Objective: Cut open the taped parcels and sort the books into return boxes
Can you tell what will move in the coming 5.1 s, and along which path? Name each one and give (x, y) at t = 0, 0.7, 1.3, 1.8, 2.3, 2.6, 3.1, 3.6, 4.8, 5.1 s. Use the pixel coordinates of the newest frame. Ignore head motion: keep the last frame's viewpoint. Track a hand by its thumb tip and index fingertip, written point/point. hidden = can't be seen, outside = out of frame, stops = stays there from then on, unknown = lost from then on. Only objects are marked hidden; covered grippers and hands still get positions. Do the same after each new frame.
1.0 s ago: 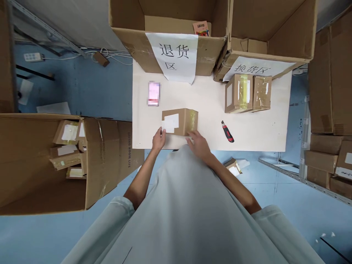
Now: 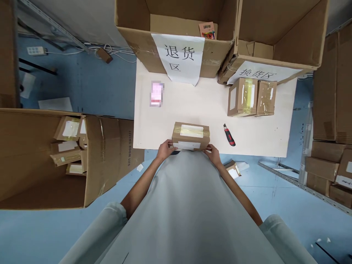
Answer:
small taped cardboard parcel with white labels: (191, 136) (191, 123) (187, 129) (185, 127) (185, 127) (185, 127) (187, 128) (192, 129) stops
red and black utility knife: (229, 136) (229, 136) (229, 136) (229, 136) (229, 136) (229, 136) (223, 132) hidden (183, 130) (185, 130)
parcel with yellow tape and white labels: (244, 97) (244, 97) (244, 97) (244, 97) (236, 97) (225, 95) stops
brown parcel wrapped in glossy tape: (267, 98) (267, 98) (267, 98) (267, 98) (255, 97) (248, 97) stops
left hand: (177, 148)/(173, 144) (177, 130)/(174, 131) (171, 127)/(169, 121) (228, 120)/(227, 111) (233, 116)/(226, 106) (220, 111)/(213, 102) (173, 123)/(170, 117) (175, 131)/(178, 127) stops
right hand: (202, 149)/(205, 147) (206, 132)/(206, 131) (208, 131)/(209, 130) (262, 115)/(268, 114) unknown

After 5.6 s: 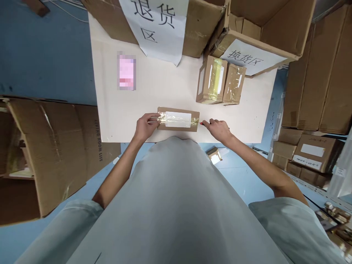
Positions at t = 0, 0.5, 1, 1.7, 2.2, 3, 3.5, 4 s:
small taped cardboard parcel with white labels: (178, 120) (174, 118) (177, 120) (196, 118) (189, 122) stops
red and black utility knife: (203, 123) (199, 123) (214, 121) (220, 126) (193, 129) (181, 131) (181, 133) (180, 135)
left hand: (159, 122)/(159, 116) (158, 119)/(159, 114) (189, 131)/(192, 109) (187, 133)/(187, 101) (178, 120)/(178, 112) (179, 115)/(177, 113) (177, 116)/(178, 116) (175, 115)/(176, 114)
right hand: (210, 125)/(204, 122) (199, 122)/(195, 121) (213, 120)/(207, 122) (218, 124)/(214, 124) (191, 132)/(191, 127) (180, 133)/(179, 129) (181, 137)/(182, 135) (182, 140)/(182, 136)

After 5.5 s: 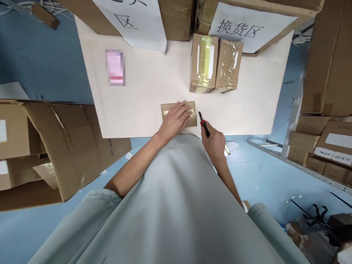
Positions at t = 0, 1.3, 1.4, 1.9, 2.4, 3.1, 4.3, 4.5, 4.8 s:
small taped cardboard parcel with white labels: (179, 115) (179, 114) (179, 114) (174, 114) (150, 116) (176, 113) stops
red and black utility knife: (204, 125) (197, 130) (195, 124) (196, 132) (187, 121) (202, 109) (171, 114) (188, 115) (184, 114)
left hand: (191, 118)/(194, 116) (188, 117)/(194, 116) (188, 117)/(194, 116) (182, 118)/(188, 115) (137, 126)/(137, 113) (159, 116)/(160, 108) stops
right hand: (203, 127)/(201, 124) (196, 133)/(198, 130) (194, 125)/(197, 122) (195, 134)/(198, 129) (185, 114)/(186, 119) (200, 111)/(202, 110) (177, 116)/(178, 115) (195, 117)/(193, 115) (188, 116)/(188, 115)

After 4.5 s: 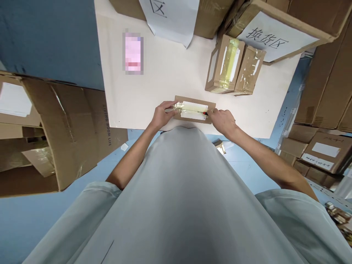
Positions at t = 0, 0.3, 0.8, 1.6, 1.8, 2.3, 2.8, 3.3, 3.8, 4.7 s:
small taped cardboard parcel with white labels: (194, 110) (194, 110) (194, 108) (200, 113) (200, 114) (198, 113) (202, 113) (204, 112) (209, 109) (188, 113)
red and black utility knife: (206, 113) (203, 112) (184, 108) (217, 118) (222, 121) (219, 120) (221, 122) (229, 122) (227, 119) (183, 125)
left hand: (179, 111)/(177, 102) (179, 111)/(177, 101) (179, 111)/(178, 101) (185, 112)/(183, 104) (187, 113)/(184, 105) (186, 111)/(182, 103) (198, 114)/(192, 101) (214, 123)/(222, 101) (203, 126)/(197, 87) (179, 106)/(179, 103)
right hand: (214, 116)/(210, 114) (208, 114)/(206, 113) (192, 111)/(189, 109) (229, 123)/(222, 120) (233, 125)/(226, 122) (221, 121)/(218, 120) (225, 118)/(216, 119) (231, 121)/(224, 120) (228, 119)/(222, 117) (181, 128)/(181, 122)

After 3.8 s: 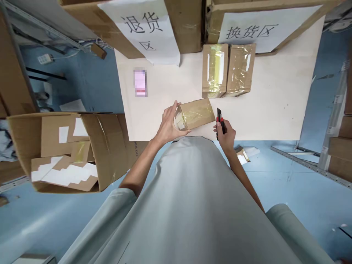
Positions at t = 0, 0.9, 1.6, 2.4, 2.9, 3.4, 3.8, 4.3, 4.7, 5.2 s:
small taped cardboard parcel with white labels: (195, 115) (178, 122) (177, 123) (180, 127) (182, 125) (182, 126) (180, 124) (182, 123) (181, 123) (183, 127)
red and black utility knife: (220, 122) (165, 135) (161, 132) (165, 145) (163, 139) (163, 139) (203, 135) (197, 132) (194, 128) (198, 140)
left hand: (193, 133)/(179, 98) (169, 117)/(170, 114) (169, 118)/(170, 115) (169, 119)/(170, 118) (169, 118)/(170, 117) (170, 119)/(169, 117) (189, 127)/(194, 123) (193, 127)/(198, 126) (193, 127)/(198, 124) (194, 130)/(199, 127)
right hand: (218, 122)/(216, 121) (171, 137)/(174, 131) (166, 134)/(172, 132) (173, 149)/(178, 146) (172, 141)/(176, 138) (177, 142)/(175, 135) (205, 136)/(206, 130) (201, 132)/(202, 130) (199, 130)/(201, 130) (202, 143)/(204, 141)

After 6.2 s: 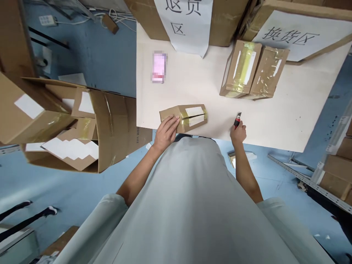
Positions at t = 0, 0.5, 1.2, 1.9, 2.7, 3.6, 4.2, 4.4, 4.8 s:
small taped cardboard parcel with white labels: (184, 118) (180, 117) (201, 114) (201, 114) (200, 116) stops
translucent white wrapping sheet: hidden hidden (202, 117) (202, 117) (218, 126) (218, 134) (206, 136) (207, 124) (192, 113)
left hand: (176, 127)/(181, 119) (162, 125)/(166, 117) (184, 118)/(183, 120) (185, 126)/(183, 112) (183, 125)/(180, 115) (217, 124)/(219, 123) (215, 126)/(212, 121) (204, 118)/(207, 111) (202, 116)/(199, 94)
right hand: (235, 126)/(241, 121) (201, 116)/(201, 116) (220, 123)/(218, 125) (211, 113)/(223, 103) (226, 119)/(225, 121) (224, 128)/(221, 121) (215, 132)/(219, 118) (222, 115)/(220, 118) (192, 124)/(195, 113)

